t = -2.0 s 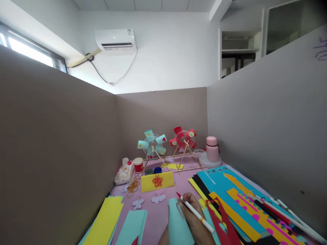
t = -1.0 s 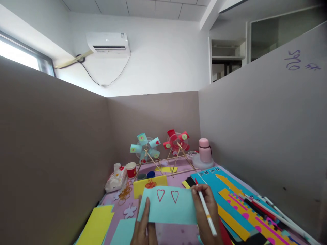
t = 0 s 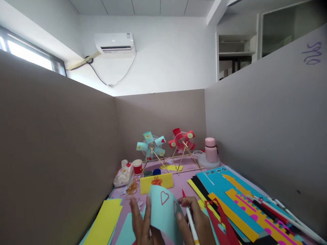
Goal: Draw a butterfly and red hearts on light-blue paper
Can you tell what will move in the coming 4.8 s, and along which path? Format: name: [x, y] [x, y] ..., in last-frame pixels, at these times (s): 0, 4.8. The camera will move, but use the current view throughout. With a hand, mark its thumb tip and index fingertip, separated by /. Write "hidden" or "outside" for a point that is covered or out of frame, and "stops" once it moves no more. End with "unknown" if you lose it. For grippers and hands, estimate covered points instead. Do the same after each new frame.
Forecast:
light-blue paper with drawn red hearts: [165, 212] [196, 227]
white marker with red tip: [191, 220] [235, 228]
right hand: [178, 213]/[181, 208] [206, 211]/[207, 210]

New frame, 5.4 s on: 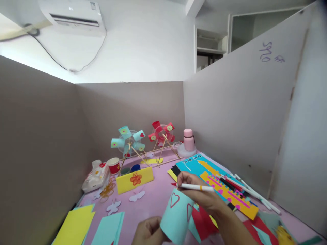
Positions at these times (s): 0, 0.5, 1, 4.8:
light-blue paper with drawn red hearts: [177, 216] [149, 198] [140, 198] outside
white marker with red tip: [194, 187] [197, 179] [195, 183] outside
right hand: [178, 193]/[180, 188] [181, 174]/[186, 177] [177, 177]/[183, 180] outside

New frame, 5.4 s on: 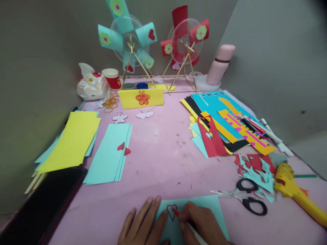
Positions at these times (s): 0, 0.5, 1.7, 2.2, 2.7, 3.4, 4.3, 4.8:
white marker with red tip: [194, 232] [211, 237] hidden hidden [196, 234] [201, 243] stops
right hand: [185, 224]/[181, 230] [191, 225]/[196, 231] unknown

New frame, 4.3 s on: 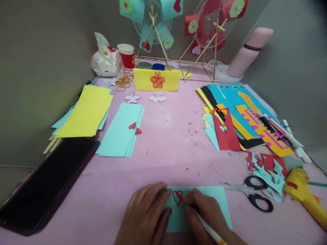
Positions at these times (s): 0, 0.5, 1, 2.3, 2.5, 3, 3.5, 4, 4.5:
white marker with red tip: [203, 223] [203, 224] [202, 224] [205, 229] [205, 229] [206, 230] [206, 229] [205, 223] [205, 223]
right hand: [191, 205]/[187, 213] [189, 205]/[184, 211] [189, 207]/[184, 214] [197, 217]/[190, 224] [197, 218]/[193, 226] [198, 218]/[195, 226] [199, 217]/[193, 224] [195, 208]/[190, 215] [194, 207]/[189, 214]

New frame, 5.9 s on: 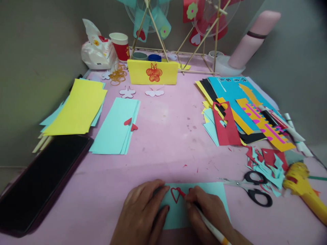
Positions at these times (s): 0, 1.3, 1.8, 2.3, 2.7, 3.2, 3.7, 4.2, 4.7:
white marker with red tip: [204, 218] [207, 222] [207, 222] [207, 225] [206, 227] [205, 227] [205, 227] [206, 223] [203, 220]
right hand: [194, 202]/[189, 210] [198, 204]/[192, 210] [199, 207]/[193, 214] [199, 211]/[193, 218] [198, 212]/[192, 219] [198, 214]/[192, 224] [197, 215]/[191, 223] [197, 208]/[192, 215] [192, 205]/[187, 212]

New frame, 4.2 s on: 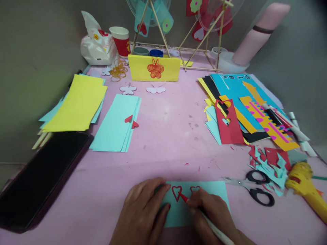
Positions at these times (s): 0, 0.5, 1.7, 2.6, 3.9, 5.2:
right hand: [199, 206]/[193, 213] [193, 204]/[189, 210] [191, 202]/[186, 209] [194, 206]/[187, 213] [196, 209]/[192, 218] [196, 202]/[191, 208]

